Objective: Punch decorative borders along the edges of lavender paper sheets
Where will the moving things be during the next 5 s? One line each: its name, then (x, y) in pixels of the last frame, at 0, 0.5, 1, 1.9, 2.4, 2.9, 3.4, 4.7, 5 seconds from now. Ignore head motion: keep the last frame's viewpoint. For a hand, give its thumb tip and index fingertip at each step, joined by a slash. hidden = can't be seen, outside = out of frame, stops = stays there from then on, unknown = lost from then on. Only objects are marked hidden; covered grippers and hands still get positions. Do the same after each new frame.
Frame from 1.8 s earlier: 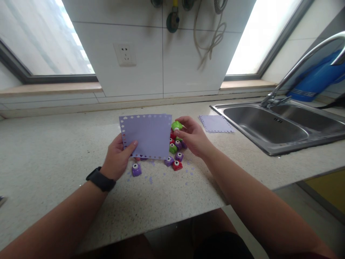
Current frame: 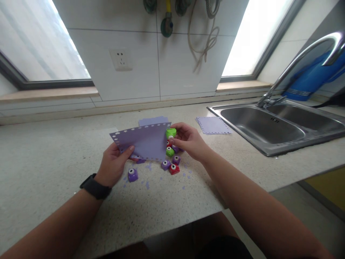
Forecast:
lavender paper sheet with punched border: (144, 141) (143, 142) (144, 144) (146, 144) (146, 145) (146, 146) (147, 148) (143, 138) (140, 136)
green craft punch: (171, 134) (171, 134) (171, 135) (172, 137) (173, 138) (175, 140) (177, 141) (178, 127) (177, 127)
left hand: (137, 147)/(133, 141) (137, 147)/(133, 145) (139, 150)/(134, 147) (139, 151)/(134, 148) (140, 151)/(135, 148) (140, 153)/(136, 149) (142, 155)/(138, 152) (136, 149)/(134, 144) (136, 147)/(133, 142)
right hand: (168, 142)/(170, 130) (168, 144)/(170, 131) (167, 144)/(169, 134) (168, 144)/(170, 135) (168, 145)/(172, 136) (169, 148)/(176, 138) (170, 149)/(179, 139) (176, 129)/(176, 126) (176, 129)/(175, 126)

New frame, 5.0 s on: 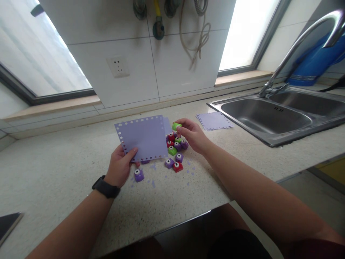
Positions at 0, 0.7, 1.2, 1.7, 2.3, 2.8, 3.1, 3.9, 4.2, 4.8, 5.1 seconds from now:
lavender paper sheet with punched border: (143, 138) (134, 134) (131, 134) (128, 132) (128, 130) (129, 132) (130, 132) (137, 135) (139, 136) stops
green craft punch: (176, 127) (171, 144) (165, 155) stops
purple craft punch: (139, 175) (139, 175) (139, 175) (139, 175) (138, 175) (140, 186) (140, 186) (165, 120) (164, 122) stops
left hand: (139, 149)/(136, 145) (133, 145)/(129, 141) (131, 144)/(126, 140) (127, 143)/(124, 140) (127, 142)/(123, 140) (128, 142)/(124, 139) (129, 142)/(125, 140) (132, 144)/(130, 141) (133, 146)/(132, 142) stops
right hand: (175, 128)/(175, 125) (168, 140)/(169, 145) (163, 154)/(166, 155) (159, 153)/(159, 152) (135, 185)/(141, 170) (144, 191)/(135, 185) (142, 190)/(138, 183) (168, 116)/(168, 116) (164, 120)/(165, 120) (164, 123)/(164, 123) (163, 123)/(165, 124)

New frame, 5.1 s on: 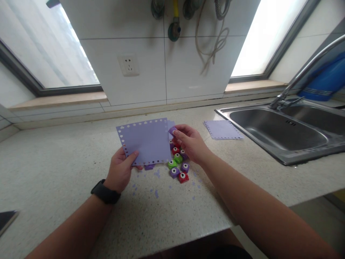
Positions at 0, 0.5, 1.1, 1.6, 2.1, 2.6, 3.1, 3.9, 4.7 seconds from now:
purple craft punch: (172, 131) (170, 137) (170, 140) (170, 140) (170, 139) (170, 140) (171, 140) (172, 141) (173, 142)
right hand: (173, 131)/(173, 130) (168, 138)/(169, 132) (166, 145)/(168, 137) (165, 145)/(167, 136) (166, 144)/(167, 137) (166, 145)/(168, 137) (166, 145)/(168, 137) (167, 146)/(171, 140) (167, 148)/(175, 140)

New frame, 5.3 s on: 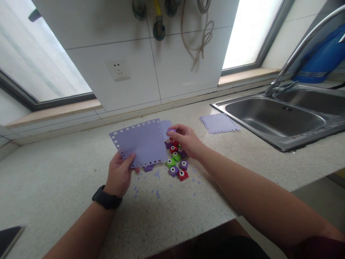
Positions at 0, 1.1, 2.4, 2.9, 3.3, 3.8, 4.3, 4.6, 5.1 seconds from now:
lavender paper sheet with punched border: (140, 145) (127, 138) (130, 138) (131, 138) (130, 137) (129, 138) (130, 138) (134, 139) (137, 140)
purple craft punch: (171, 132) (159, 166) (165, 173) stops
red craft punch: hidden (154, 157) (154, 157) (161, 159) (161, 159) (163, 145) (165, 137) (166, 135) (167, 132)
left hand: (137, 154)/(134, 150) (128, 150)/(124, 146) (129, 150)/(125, 147) (129, 150)/(125, 146) (129, 150)/(125, 147) (129, 151)/(124, 147) (129, 151)/(125, 147) (131, 151)/(127, 148) (133, 153)/(130, 148)
right hand: (167, 133)/(169, 131) (156, 175)/(157, 165) (155, 167)/(152, 157) (159, 159)/(161, 157) (159, 161)/(163, 158) (162, 146)/(165, 146) (162, 137)/(168, 138) (162, 136)/(167, 131) (164, 133)/(167, 128)

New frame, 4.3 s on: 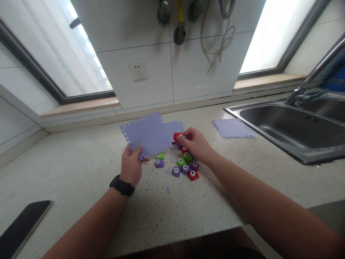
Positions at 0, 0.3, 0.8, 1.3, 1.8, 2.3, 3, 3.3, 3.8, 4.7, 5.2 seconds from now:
lavender paper sheet with punched border: (146, 135) (149, 136) (152, 137) (152, 138) (152, 138) (154, 141) (154, 141) (155, 141) (155, 143) (151, 146) (151, 147)
red craft punch: (178, 137) (179, 135) (181, 132) (179, 133) (178, 134) (177, 139) (178, 141) (179, 142) (181, 143) (183, 151) (183, 151)
left hand: (144, 147)/(140, 143) (146, 147)/(142, 144) (147, 149)/(144, 144) (148, 149)/(144, 145) (148, 149)/(144, 144) (147, 149)/(145, 144) (148, 149)/(146, 145) (148, 150)/(147, 145) (149, 152)/(147, 147) (150, 154)/(149, 150) (151, 154)/(150, 151)
right hand: (175, 137)/(181, 138) (176, 135)/(181, 131) (179, 133)/(181, 128) (179, 134)/(180, 131) (177, 136)/(179, 132) (175, 143)/(175, 135) (175, 145)/(176, 138) (175, 146)/(177, 140) (176, 149)/(181, 141) (179, 160)/(185, 149) (178, 159)/(184, 149)

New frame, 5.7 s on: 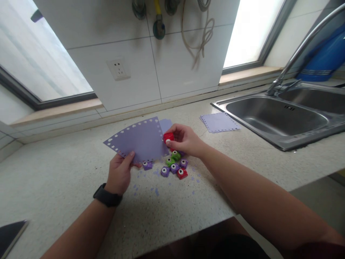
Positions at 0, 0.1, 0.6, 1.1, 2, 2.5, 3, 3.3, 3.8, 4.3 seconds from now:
lavender paper sheet with punched border: (138, 141) (138, 140) (131, 136) (123, 134) (124, 134) (122, 134) (124, 134) (125, 135) (127, 135) (130, 136)
red craft punch: (169, 138) (170, 134) (167, 136) (165, 144) (164, 155) hidden hidden hidden (160, 159) (160, 159)
purple craft punch: (148, 165) (148, 165) (148, 165) (148, 165) (148, 165) (148, 165) (152, 168) (155, 170) (156, 156) (162, 139)
left hand: (135, 152)/(134, 151) (135, 152)/(134, 149) (131, 149)/(129, 146) (126, 147)/(122, 144) (126, 147)/(122, 144) (125, 147)/(120, 143) (127, 147)/(123, 144) (127, 147)/(124, 143) stops
right hand: (164, 145)/(168, 137) (165, 137)/(168, 133) (162, 139)/(164, 135) (161, 147)/(164, 145) (159, 156)/(163, 156) (146, 181)/(142, 167) (151, 174)/(151, 168) (152, 176)/(152, 169) (150, 152)/(159, 149) (159, 137)/(163, 136)

